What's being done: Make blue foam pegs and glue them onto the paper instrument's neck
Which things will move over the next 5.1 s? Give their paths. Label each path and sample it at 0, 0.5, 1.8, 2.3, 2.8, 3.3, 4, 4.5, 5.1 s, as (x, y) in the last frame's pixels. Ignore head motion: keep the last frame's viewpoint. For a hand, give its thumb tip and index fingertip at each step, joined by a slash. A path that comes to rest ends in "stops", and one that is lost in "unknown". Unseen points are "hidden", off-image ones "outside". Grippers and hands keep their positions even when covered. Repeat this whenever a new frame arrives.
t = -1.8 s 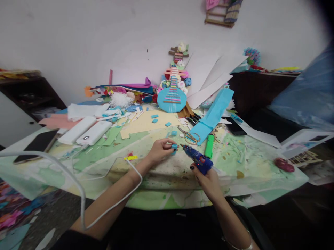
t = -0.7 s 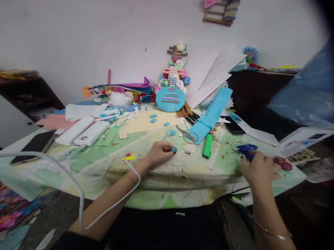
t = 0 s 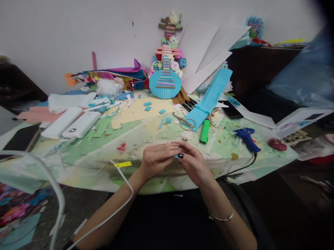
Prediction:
small blue foam peg: (177, 156) (178, 156) (179, 158) (181, 157) (174, 138) (165, 124) (154, 109) (157, 109) (154, 105)
left hand: (175, 156)/(183, 155) (177, 157)/(183, 153) (182, 164)/(184, 156) (180, 163)/(182, 157) (173, 159)/(176, 153) (155, 144)/(159, 142) (146, 124)/(149, 122) (157, 110)/(156, 113) (152, 99)/(156, 109)
right hand: (179, 154)/(176, 143) (179, 155)/(176, 147) (185, 158)/(183, 155) (183, 157)/(181, 154) (174, 135)/(172, 136) (148, 121)/(149, 126) (153, 106)/(153, 110) (155, 108)/(154, 108) (157, 107)/(152, 105)

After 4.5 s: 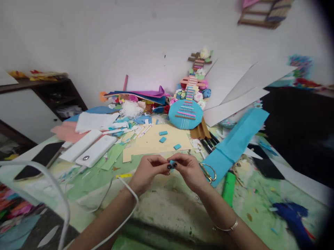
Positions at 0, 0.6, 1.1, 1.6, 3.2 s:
small blue foam peg: (172, 164) (170, 148) (166, 135) (164, 138) (160, 143)
left hand: (173, 166)/(171, 166) (169, 145)/(172, 152) (164, 145)/(164, 150) (157, 136)/(156, 146) (164, 147)/(161, 141)
right hand: (171, 163)/(170, 161) (173, 149)/(168, 146) (170, 139)/(161, 137) (166, 142)/(160, 143) (199, 116)/(199, 117)

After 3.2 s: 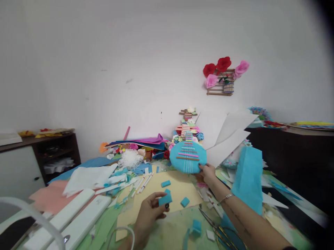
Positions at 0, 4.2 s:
blue paper instrument: (188, 155) outside
small blue foam peg: (165, 200) (165, 228)
left hand: (170, 205)/(166, 196) (154, 184)/(161, 184)

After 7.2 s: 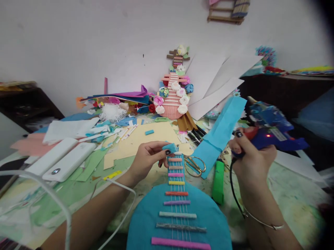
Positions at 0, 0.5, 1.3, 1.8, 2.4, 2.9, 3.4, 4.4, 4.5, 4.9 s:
blue hot glue gun: (272, 130) (215, 145) (219, 145) (260, 132) (260, 172) (259, 181) stops
gold-handled scissors: (193, 164) (193, 164) (193, 164) (193, 164) (193, 164) (193, 164) (188, 154) (177, 133) (178, 135) (184, 127)
small blue foam peg: (169, 148) (176, 158) (176, 160) (170, 148) (153, 135) (157, 136) (159, 138) (163, 140) stops
left hand: (170, 151)/(172, 146) (176, 161)/(177, 157) (177, 163)/(178, 158) (169, 152)/(168, 151) (157, 138)/(156, 138) (158, 138)/(157, 139) (161, 140)/(160, 140) (164, 142)/(165, 142) stops
right hand: (237, 134)/(245, 135) (193, 157)/(195, 155) (195, 158)/(198, 158) (229, 135)/(235, 137) (261, 182)/(266, 182) (222, 163)/(223, 163) (197, 162)/(192, 158) (165, 139)/(174, 133) (164, 137)/(175, 135) (176, 132)/(181, 130)

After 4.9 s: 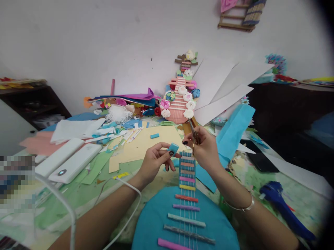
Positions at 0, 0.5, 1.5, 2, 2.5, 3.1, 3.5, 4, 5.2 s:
gold-handled scissors: (195, 135) (192, 152) (185, 155) (185, 154) (186, 152) (184, 151) (185, 152) (189, 148) (187, 149)
small blue foam peg: (173, 149) (166, 143) (165, 147) (165, 146) (165, 147) (165, 151) (165, 152) (165, 147) (167, 149)
left hand: (175, 151)/(173, 150) (165, 146)/(165, 144) (165, 148)/(167, 143) (165, 148)/(166, 145) (165, 150)/(167, 148) (163, 151)/(168, 148) (164, 152)/(169, 152) (165, 149)/(166, 146) (168, 150)/(164, 151)
right hand: (185, 140)/(191, 139) (176, 157)/(184, 153) (173, 163)/(180, 157) (172, 164)/(184, 159) (174, 162)/(192, 161) (174, 161)/(184, 154) (175, 164)/(186, 157) (175, 157)/(186, 151) (178, 158)/(193, 152)

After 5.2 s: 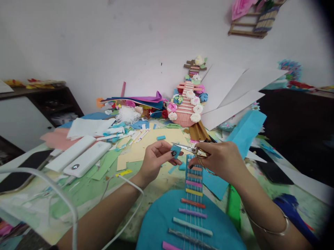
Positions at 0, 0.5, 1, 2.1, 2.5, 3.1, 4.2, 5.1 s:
gold-handled scissors: (195, 152) (198, 145) (191, 157) (191, 157) (192, 157) (196, 151) (195, 157) (208, 144)
small blue foam peg: (176, 151) (171, 147) (170, 148) (172, 151) (172, 152) (174, 150) (176, 159) (166, 142)
left hand: (177, 151)/(173, 152) (179, 155)/(169, 143) (175, 153)/(171, 148) (177, 157)/(174, 152) (179, 157)/(175, 154) (180, 156)/(176, 153) (176, 158)/(179, 162) (169, 145)/(169, 141)
right hand: (186, 160)/(201, 156) (194, 152)/(194, 146) (185, 170)/(193, 163) (186, 170)/(187, 153) (186, 172)/(189, 156) (189, 162)/(190, 146) (190, 169)/(195, 160) (198, 150)/(205, 142)

